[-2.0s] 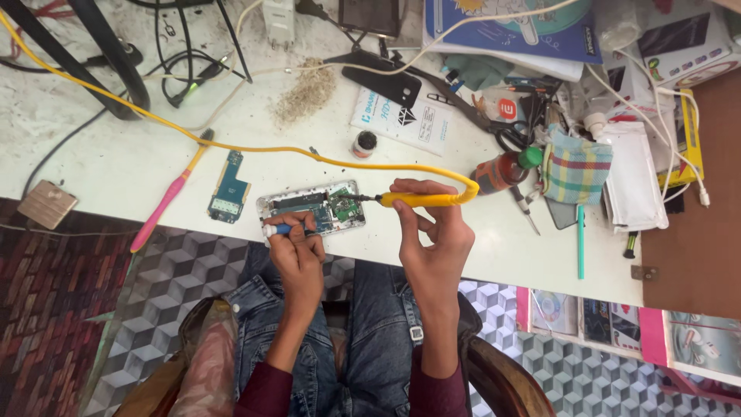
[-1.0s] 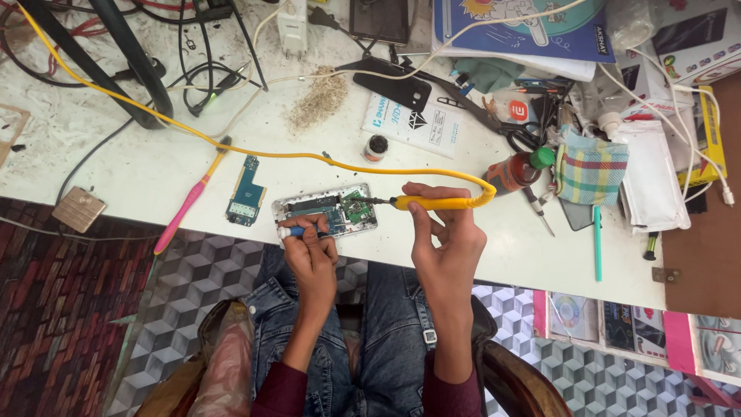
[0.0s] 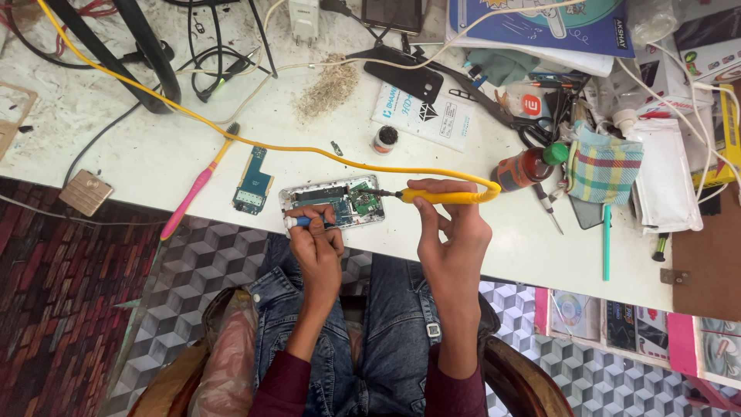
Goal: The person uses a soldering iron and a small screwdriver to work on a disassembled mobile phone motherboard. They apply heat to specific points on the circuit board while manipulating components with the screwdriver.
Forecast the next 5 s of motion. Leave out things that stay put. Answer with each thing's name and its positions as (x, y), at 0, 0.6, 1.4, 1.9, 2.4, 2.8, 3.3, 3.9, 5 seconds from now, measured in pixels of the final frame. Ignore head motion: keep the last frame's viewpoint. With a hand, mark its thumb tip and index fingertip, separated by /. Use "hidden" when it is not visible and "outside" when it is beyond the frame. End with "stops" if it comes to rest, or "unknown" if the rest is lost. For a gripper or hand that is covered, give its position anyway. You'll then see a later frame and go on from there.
yellow soldering iron: (433, 197) (436, 199) (445, 211) (451, 221) (451, 218) (453, 217) (446, 218) (442, 221) (443, 176)
right hand: (420, 198)/(430, 183) (421, 201)/(430, 185) (428, 214)/(445, 197) (434, 224)/(453, 206) (434, 222)/(450, 207) (435, 222)/(451, 206) (430, 221)/(445, 206) (427, 220)/(440, 211) (426, 178)/(437, 167)

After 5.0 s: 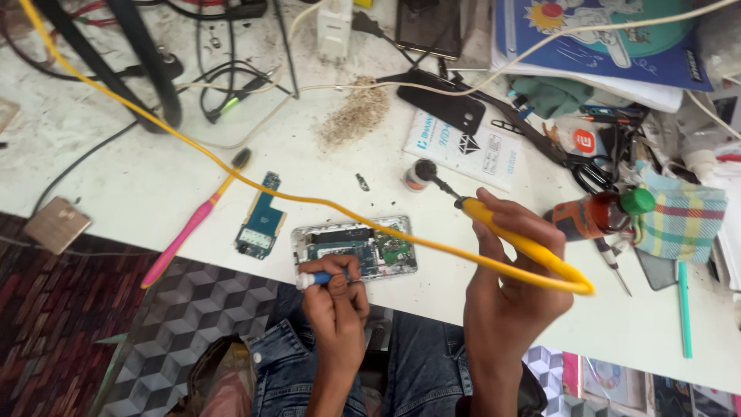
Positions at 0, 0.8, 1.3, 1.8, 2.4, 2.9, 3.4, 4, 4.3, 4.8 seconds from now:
yellow soldering iron: (502, 228) (465, 294) (451, 290) (460, 297) (445, 320) (439, 320) (442, 325) (446, 318) (443, 318) (445, 312)
small blue screwdriver with white cap: (326, 277) (249, 274) (288, 269) (298, 265) stops
opened white phone with exposed motherboard: (354, 249) (355, 254) (371, 249) stops
left hand: (339, 269)/(344, 273) (236, 262)/(247, 265) (286, 263)/(290, 260) (296, 258)/(302, 259) (296, 258)/(300, 260) (296, 257)/(302, 260) (296, 257)/(299, 259) (295, 257)/(300, 259) (295, 257)/(301, 257) (292, 257)/(298, 249)
right hand: (479, 229)/(497, 218) (441, 290)/(476, 262) (430, 291)/(455, 265) (436, 293)/(465, 273) (415, 320)/(438, 303) (416, 320)/(437, 308) (420, 321)/(440, 315) (423, 319)/(440, 302) stops

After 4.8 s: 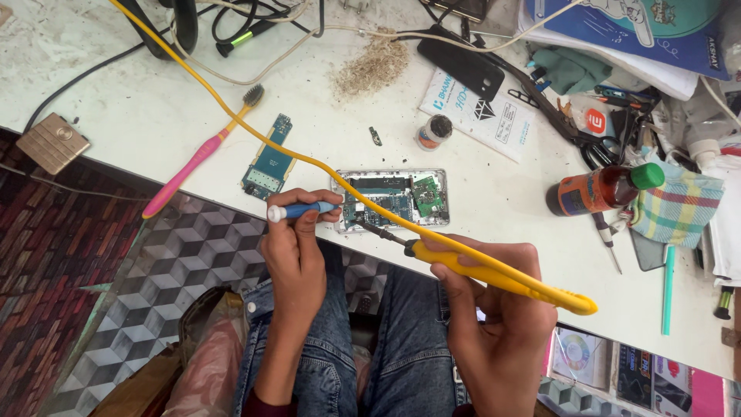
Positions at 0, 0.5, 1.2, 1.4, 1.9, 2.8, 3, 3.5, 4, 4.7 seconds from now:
yellow soldering iron: (468, 266) (475, 266) (483, 264) (481, 264) (478, 264) (478, 264) (479, 262) (477, 261) (473, 260) (462, 272)
small blue screwdriver with white cap: (310, 208) (293, 215) (335, 169) (338, 167) (345, 170) (368, 164) (365, 160) (369, 159) (378, 152) (380, 159)
opened white phone with exposed motherboard: (390, 200) (390, 200) (390, 200) (390, 200) (390, 200) (390, 200) (390, 200) (390, 200) (390, 200) (395, 215)
left hand: (309, 204)/(315, 197) (290, 211)/(295, 208) (324, 159)/(353, 163) (339, 163)/(356, 166) (342, 166)/(357, 167) (363, 160)/(379, 152) (360, 151)/(376, 143) (365, 163)/(363, 131) (375, 161)/(376, 127) (380, 166)/(378, 129)
right hand: (444, 269)/(463, 253) (448, 267)/(470, 249) (453, 267)/(477, 249) (453, 267)/(476, 249) (450, 268)/(473, 250) (449, 267)/(473, 249) (451, 266)/(475, 248) (452, 266)/(476, 246) (445, 263)/(470, 246) (428, 267)/(453, 252)

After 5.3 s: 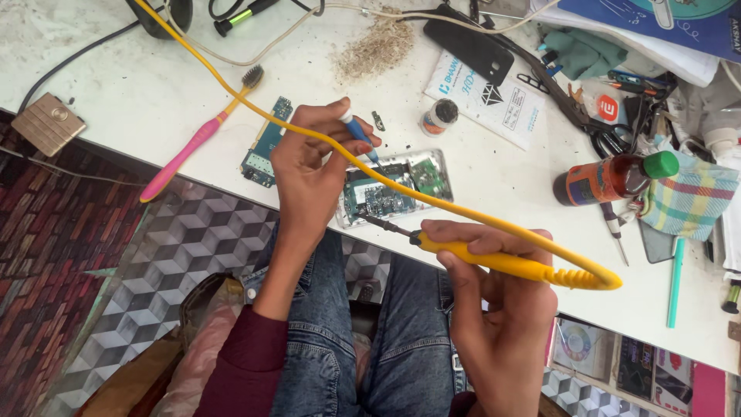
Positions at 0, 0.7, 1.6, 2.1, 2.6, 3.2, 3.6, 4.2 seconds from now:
yellow soldering iron: (480, 256) (478, 267) (561, 259) (531, 145) (564, 228) (477, 223) (470, 227) (469, 228)
left hand: (357, 136)/(347, 104) (363, 136)/(348, 103) (375, 148)/(362, 98) (379, 144)/(363, 95) (378, 141)/(362, 94) (370, 142)/(355, 91) stops
right hand: (449, 258)/(477, 244) (451, 266)/(484, 239) (525, 250)/(582, 247) (517, 142)/(554, 148) (533, 217)/(607, 212) (450, 221)/(511, 201) (442, 223)/(499, 200) (441, 225)/(499, 205)

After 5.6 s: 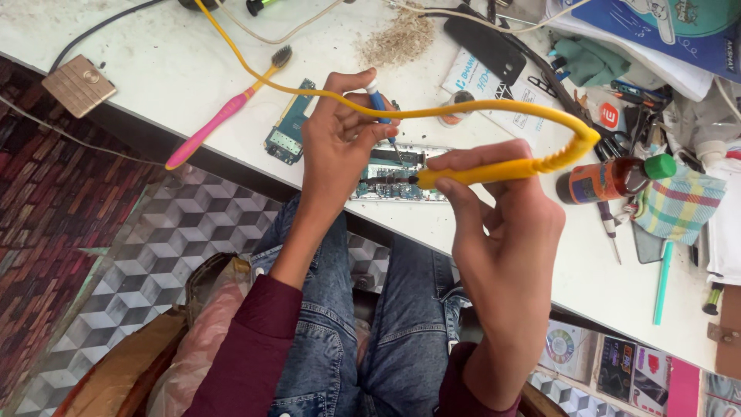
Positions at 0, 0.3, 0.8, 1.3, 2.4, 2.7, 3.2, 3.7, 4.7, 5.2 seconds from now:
yellow soldering iron: (475, 175) (472, 162) (466, 166) (457, 167) (490, 169) (498, 164) (494, 162) (488, 161) (489, 166) (486, 180)
right hand: (446, 178)/(457, 160) (446, 167)/(452, 146) (439, 177)/(445, 154) (433, 178)/(434, 155) (458, 176)/(471, 154) (467, 167)/(485, 148) (464, 166)/(482, 145) (460, 163)/(475, 146) (462, 172)/(477, 157) (456, 183)/(472, 171)

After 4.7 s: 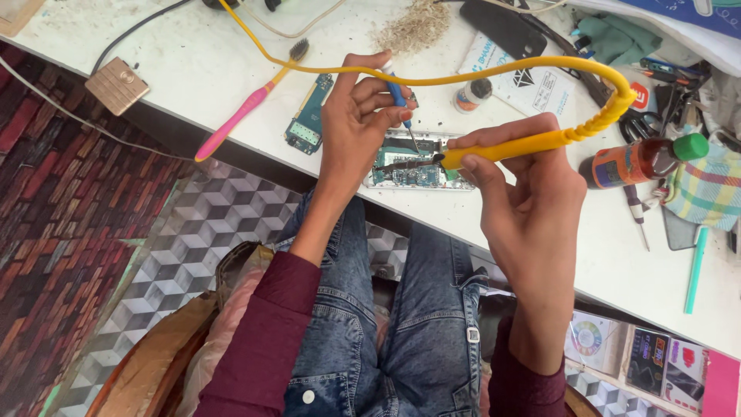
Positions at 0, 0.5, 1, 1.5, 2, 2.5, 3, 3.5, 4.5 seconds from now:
yellow soldering iron: (500, 151) (498, 165) (534, 173) (619, 111) (591, 110) (530, 172) (511, 172) (508, 175) (501, 176)
right hand: (474, 158)/(488, 142) (468, 169)/(483, 156) (501, 171)/(524, 158) (588, 91)/(616, 88) (566, 97)/(592, 90) (503, 165)/(530, 148) (481, 167)/(506, 158) (478, 171)/(501, 160) (469, 170)/(493, 163)

